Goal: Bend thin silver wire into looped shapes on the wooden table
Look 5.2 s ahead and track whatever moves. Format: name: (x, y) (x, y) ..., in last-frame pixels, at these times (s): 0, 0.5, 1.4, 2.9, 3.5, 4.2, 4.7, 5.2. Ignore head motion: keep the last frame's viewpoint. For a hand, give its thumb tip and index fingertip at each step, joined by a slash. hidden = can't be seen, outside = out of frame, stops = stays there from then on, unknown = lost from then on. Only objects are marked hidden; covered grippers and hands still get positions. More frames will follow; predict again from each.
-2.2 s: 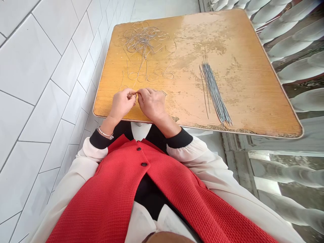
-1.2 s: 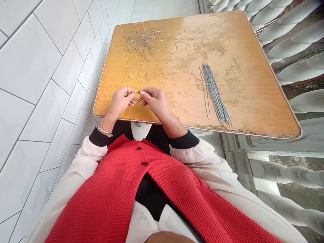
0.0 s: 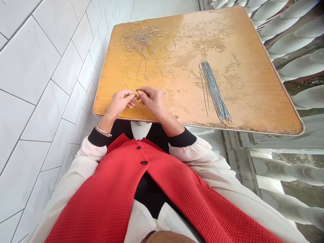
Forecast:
left hand: (134, 95)/(136, 98) (135, 92)/(136, 96) (137, 94)/(136, 96) (139, 96)/(140, 99) (138, 94)/(138, 97) (140, 96)/(139, 100) (136, 94)/(136, 98) (129, 90)/(128, 92)
right hand: (137, 90)/(135, 94) (136, 93)/(139, 96) (138, 91)/(141, 96) (141, 92)/(138, 97) (140, 91)/(138, 91) (142, 91)/(135, 94) (141, 91)/(134, 95) (142, 91)/(140, 88)

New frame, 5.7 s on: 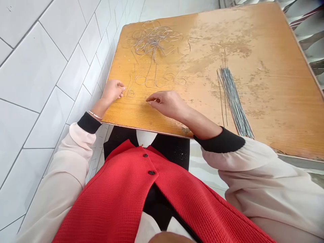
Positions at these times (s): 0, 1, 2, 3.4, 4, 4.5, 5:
thin silver wire: (221, 99) (221, 99) (200, 94) (179, 109) (161, 108) (165, 109) (164, 112)
left hand: (125, 89)/(125, 89) (130, 104)/(128, 93) (138, 109)/(141, 103) (166, 106)/(168, 107) (148, 90)/(150, 92) (150, 98)/(152, 101) (150, 99)/(153, 102)
right hand: (150, 102)/(145, 103) (138, 111)/(134, 103) (219, 107)/(216, 113) (192, 115)/(182, 108) (171, 117)/(170, 109) (189, 107)/(177, 107) (188, 101)/(180, 104)

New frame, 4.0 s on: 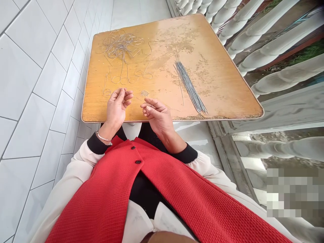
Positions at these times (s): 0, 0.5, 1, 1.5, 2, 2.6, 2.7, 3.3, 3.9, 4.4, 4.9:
thin silver wire: (136, 101) (140, 101) (139, 103) (138, 115) (136, 113) (131, 108) (129, 107) (129, 102) (125, 102) (123, 102) (126, 101)
left hand: (123, 88)/(125, 88) (127, 94)/(129, 96) (127, 95)/(130, 97) (135, 101)/(132, 108) (128, 96)/(128, 106) (135, 102)/(128, 109) (132, 99)/(127, 106) (129, 99)/(126, 103) (123, 107)/(127, 101) stops
right hand: (145, 106)/(144, 100) (156, 96)/(149, 98) (155, 92)/(150, 95) (138, 98)/(137, 100) (145, 95)/(145, 104) (129, 111)/(132, 107) (128, 107)/(133, 105) (131, 103)/(131, 104) (132, 103)/(126, 104) (130, 101)/(125, 101) (130, 100)/(127, 102)

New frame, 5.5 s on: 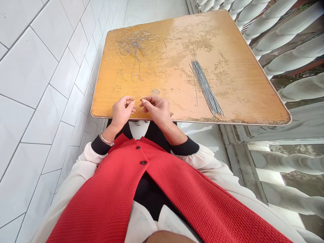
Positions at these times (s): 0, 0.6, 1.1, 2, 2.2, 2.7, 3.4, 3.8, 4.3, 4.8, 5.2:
right hand: (139, 99)/(141, 103) (145, 100)/(140, 100) (141, 102)/(136, 102) (141, 98)/(137, 99) (139, 102)/(135, 101) (142, 102)/(136, 104) (136, 102)/(133, 100) (135, 103)/(137, 105) stops

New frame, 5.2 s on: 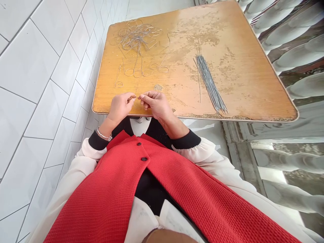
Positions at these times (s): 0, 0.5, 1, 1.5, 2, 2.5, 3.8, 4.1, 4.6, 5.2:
thin silver wire: (138, 97) (137, 93) (137, 94) (137, 95) (136, 96) (135, 101) (138, 96) (138, 95) (132, 91) (128, 88)
left hand: (133, 100)/(136, 100) (135, 93)/(136, 95) (134, 96)/(134, 96) (133, 98)/(136, 96) (131, 94)/(130, 95) (131, 96)/(130, 98) (135, 96)/(134, 99) (135, 89)/(135, 99) (126, 88)/(125, 92) (122, 84)/(122, 87)
right hand: (136, 95)/(141, 100) (136, 94)/(140, 98) (137, 95)/(140, 97) (139, 97)/(136, 96) (145, 86)/(141, 93) (135, 98)/(140, 104) (137, 92)/(141, 99) (139, 91)/(142, 98) (139, 90)/(139, 95) (139, 98)/(139, 100)

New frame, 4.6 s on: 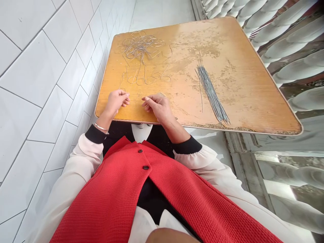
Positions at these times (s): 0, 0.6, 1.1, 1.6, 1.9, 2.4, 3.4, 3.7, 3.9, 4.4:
thin silver wire: (200, 92) (200, 92) (200, 92) (200, 92) (200, 92) (200, 92) (171, 94) (168, 101) (163, 103) (157, 87)
left hand: (128, 95)/(128, 98) (125, 90)/(125, 93) (120, 87)/(119, 85) (121, 105)/(122, 97) (120, 106)/(122, 99) (118, 103)/(120, 96) (149, 121)/(153, 117) (154, 120)/(158, 117) (156, 118)/(159, 115) (159, 103)/(160, 104)
right hand: (141, 97)/(142, 102) (141, 104)/(141, 107) (137, 105)/(133, 98) (129, 115)/(127, 105) (130, 115)/(128, 106) (154, 98)/(150, 97) (178, 118)/(179, 117) (180, 125)/(174, 119) (183, 124)/(174, 122) (169, 115)/(164, 112)

